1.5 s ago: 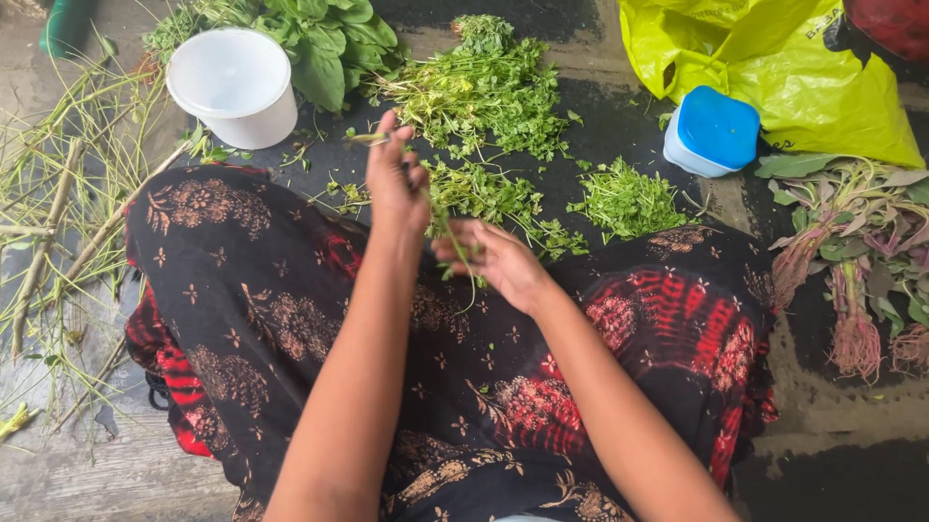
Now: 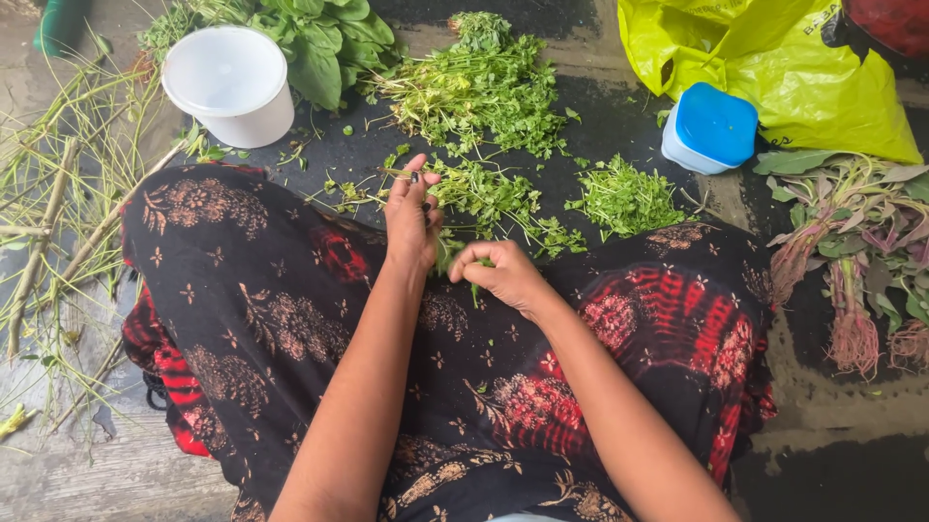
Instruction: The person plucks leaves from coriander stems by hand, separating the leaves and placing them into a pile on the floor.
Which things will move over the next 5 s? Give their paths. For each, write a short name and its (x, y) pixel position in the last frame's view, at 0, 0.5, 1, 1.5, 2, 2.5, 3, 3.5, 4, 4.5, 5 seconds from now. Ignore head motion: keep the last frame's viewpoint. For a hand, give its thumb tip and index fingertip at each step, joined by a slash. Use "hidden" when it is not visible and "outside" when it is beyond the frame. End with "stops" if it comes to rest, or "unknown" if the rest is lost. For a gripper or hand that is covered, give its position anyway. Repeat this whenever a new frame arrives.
bunch of coriander sprigs: (443, 246) (473, 256) (459, 244) (454, 241) (494, 246) (489, 237) (489, 239) (489, 239) (495, 230) (483, 223) (359, 141)
left hand: (422, 176)/(420, 156) (451, 190)/(453, 170) (434, 193)/(431, 173) (444, 201)/(442, 182) (478, 220)/(493, 212) (486, 231)/(491, 234) (489, 237)/(493, 230) (487, 234)/(489, 241) (490, 217)/(502, 218) (477, 212)/(487, 214) (378, 150)/(383, 150)
right hand: (465, 273)/(452, 275) (485, 243)/(477, 242) (464, 258)/(461, 268) (489, 269)/(460, 267) (503, 228)/(486, 238) (503, 253)/(493, 259) (497, 245)/(490, 245) (498, 250)/(491, 249) (507, 234)/(496, 222) (487, 248)/(474, 248) (589, 207)/(569, 196)

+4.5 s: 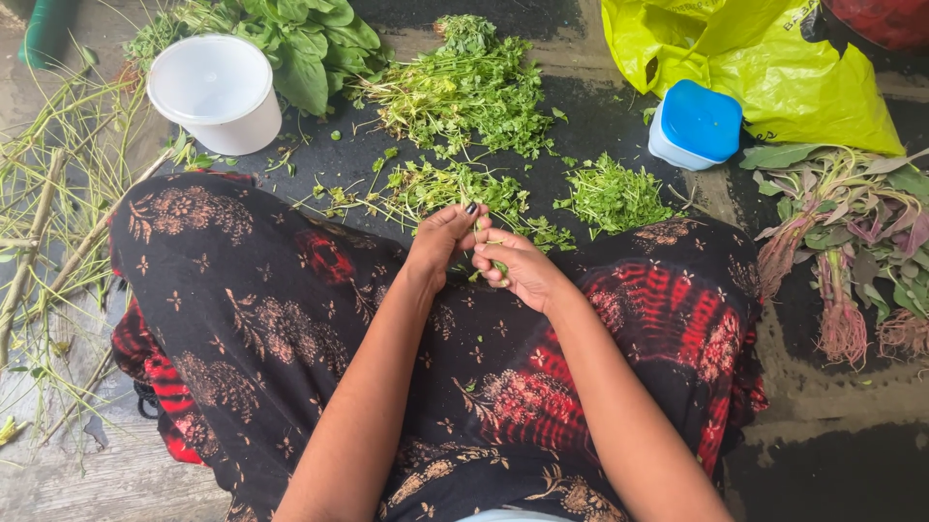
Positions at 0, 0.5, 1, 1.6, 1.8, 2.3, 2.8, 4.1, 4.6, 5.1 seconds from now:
bunch of coriander sprigs: (476, 222) (351, 142) hidden hidden hidden hidden hidden hidden hidden hidden
thin coriander sprig: hidden hidden hidden hidden hidden hidden (535, 163) (446, 215) (464, 230) (473, 239)
left hand: (470, 211)/(480, 213) (370, 151)/(375, 151) (229, 100)/(272, 92) (425, 198)/(428, 199) (428, 201)/(434, 199) (480, 227)/(475, 213) (441, 200)/(423, 180) (433, 186)/(446, 191) (461, 206)/(469, 215) (472, 221)/(478, 229)
right hand: (480, 246)/(467, 247) (583, 204)/(562, 194) (612, 174)/(605, 163) (522, 229)/(523, 229) (526, 218)/(529, 218) (499, 218)/(505, 213) (566, 186)/(569, 187) (514, 229)/(498, 239) (489, 237)/(473, 238) (499, 251)/(479, 258)

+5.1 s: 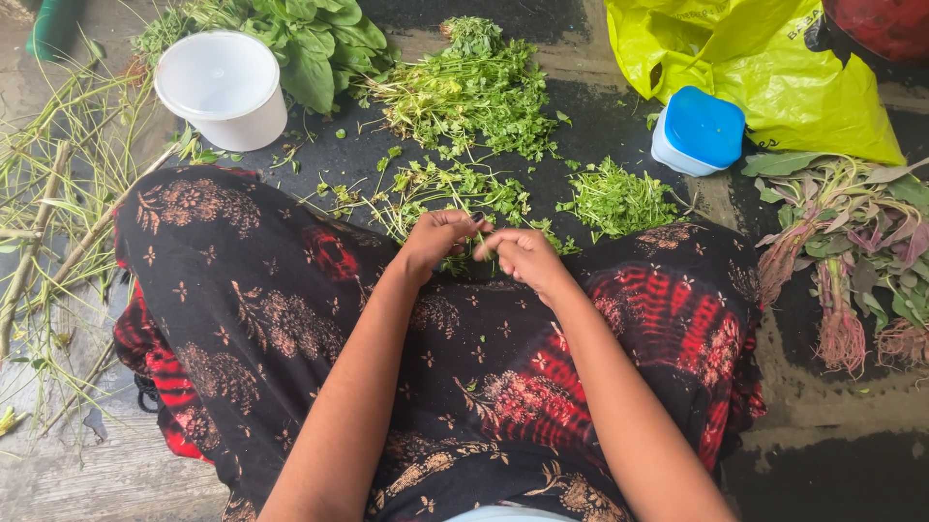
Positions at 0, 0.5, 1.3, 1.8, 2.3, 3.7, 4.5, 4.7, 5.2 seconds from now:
thin coriander sprig: (473, 238) (478, 232) (486, 232) (485, 237) (478, 232) (481, 245) (459, 220) hidden hidden
left hand: (473, 220)/(479, 228) (479, 226)/(486, 220) (476, 224)/(480, 228) (480, 229)/(483, 228) (472, 225)/(470, 223) (473, 253)/(473, 250) (462, 211)/(459, 214) (432, 190)/(433, 198) (407, 190)/(422, 193)
right hand: (499, 250)/(479, 257) (487, 242)/(479, 245) (512, 233)/(495, 228) (501, 238)/(484, 240) (499, 241)/(484, 245) (488, 252)/(490, 245) (575, 189)/(573, 191) (630, 175)/(624, 164) (624, 167)/(618, 159)

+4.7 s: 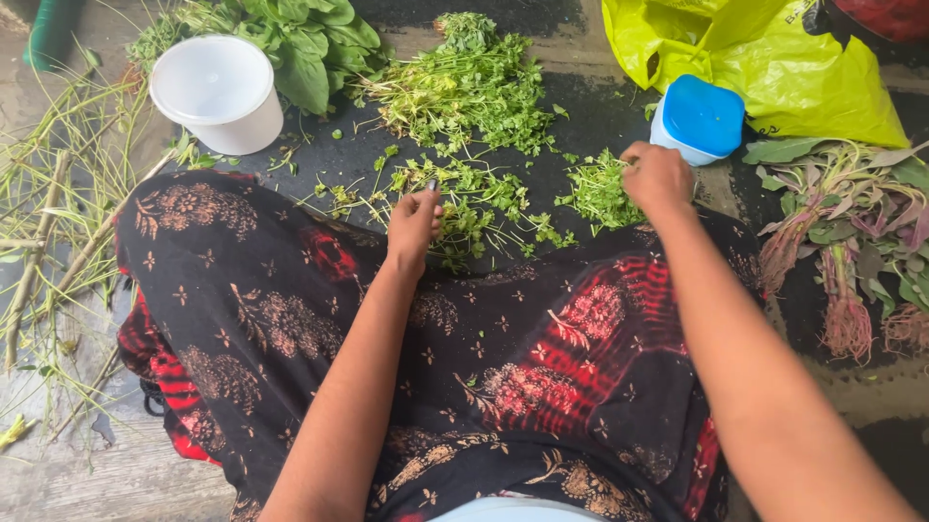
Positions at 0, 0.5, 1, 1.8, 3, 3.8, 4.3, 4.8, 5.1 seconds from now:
bunch of coriander sprigs: hidden hidden (489, 214) (500, 198) (510, 195) (504, 214) (468, 215) (477, 236) (476, 239)
left hand: (433, 191)/(434, 199) (409, 192)/(423, 194) (406, 193)/(422, 194) (485, 220)/(477, 211) (466, 204)/(466, 203) (478, 209)/(477, 203) (448, 194)/(447, 193) (479, 216)/(488, 207) (476, 217)/(484, 214)
right hand: (632, 171)/(625, 160) (626, 162)/(619, 155) (501, 232)/(502, 229) (519, 196)/(525, 194) (576, 194)/(578, 191) (520, 219)/(522, 209) (519, 217)/(533, 178) (485, 228)/(489, 220) (490, 221)/(492, 210)

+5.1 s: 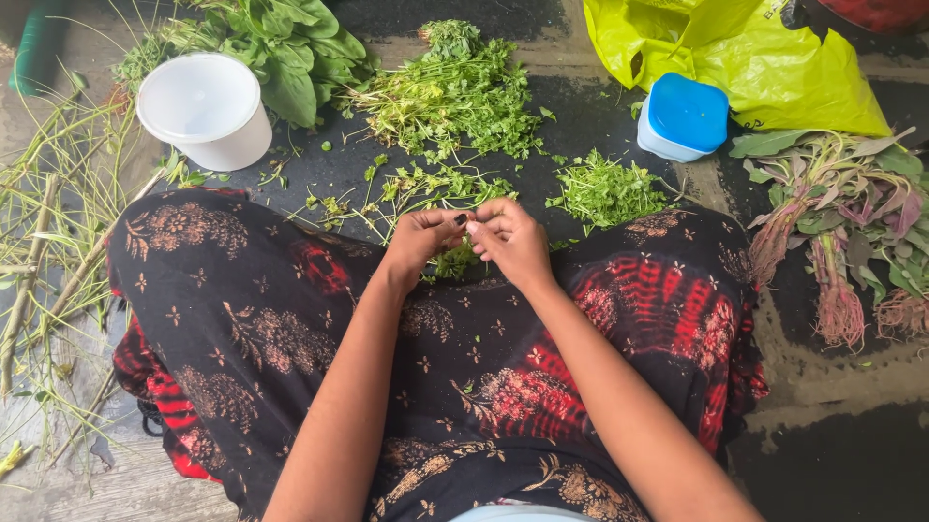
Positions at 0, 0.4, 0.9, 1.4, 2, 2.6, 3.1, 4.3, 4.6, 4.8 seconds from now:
bunch of coriander sprigs: (462, 244) (468, 237) (519, 185) (555, 114) (537, 132) (557, 163) (478, 248) (468, 243) (476, 241) (468, 244)
left hand: (460, 222)/(469, 218) (461, 229)/(466, 227) (457, 233)/(459, 231) (465, 216)/(447, 192) (469, 229)/(467, 255) (394, 206)/(376, 182) (467, 228)/(479, 225) (462, 226)/(460, 222) (467, 236)/(469, 231) (461, 228)/(461, 221)
right hand: (474, 225)/(476, 214) (493, 209)/(490, 206) (592, 114)/(587, 115) (606, 34)/(611, 11) (633, 22)/(624, 25) (587, 100)/(590, 92) (480, 215)/(482, 211) (489, 232)/(495, 229) (509, 218)/(511, 202) (494, 235)/(485, 225)

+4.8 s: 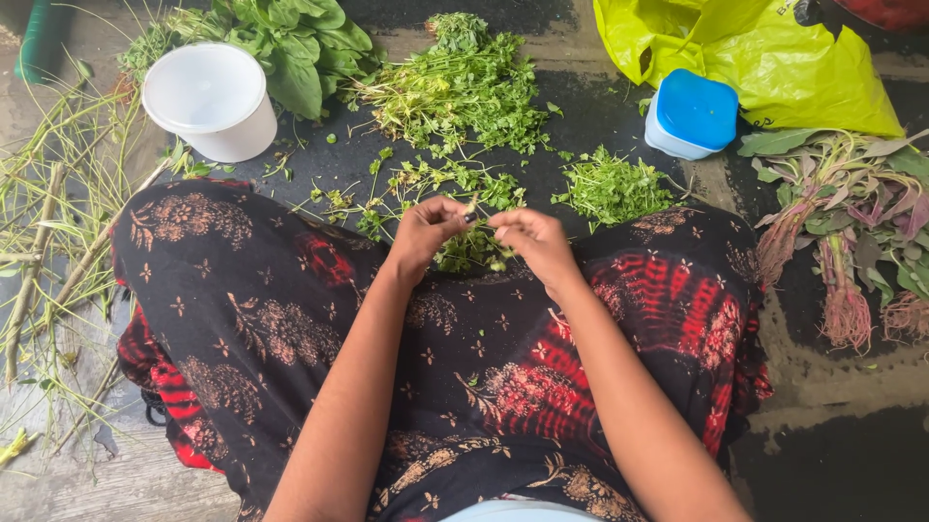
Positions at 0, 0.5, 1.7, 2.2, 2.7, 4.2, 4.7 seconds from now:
bunch of coriander sprigs: (473, 239) (459, 235) (471, 232) (467, 235) (473, 235) (456, 215) hidden
left hand: (467, 223)/(467, 216) (457, 203)/(463, 193) (459, 209)/(464, 207) (462, 218)/(463, 211) (466, 218)/(468, 219) (447, 203)/(451, 206) (111, 96)/(196, 40)
right hand: (500, 230)/(491, 220) (492, 240)/(473, 241) (514, 225)/(511, 210) (481, 242)/(477, 242) (500, 236)/(487, 234) (521, 226)/(511, 216) (524, 224)/(512, 221)

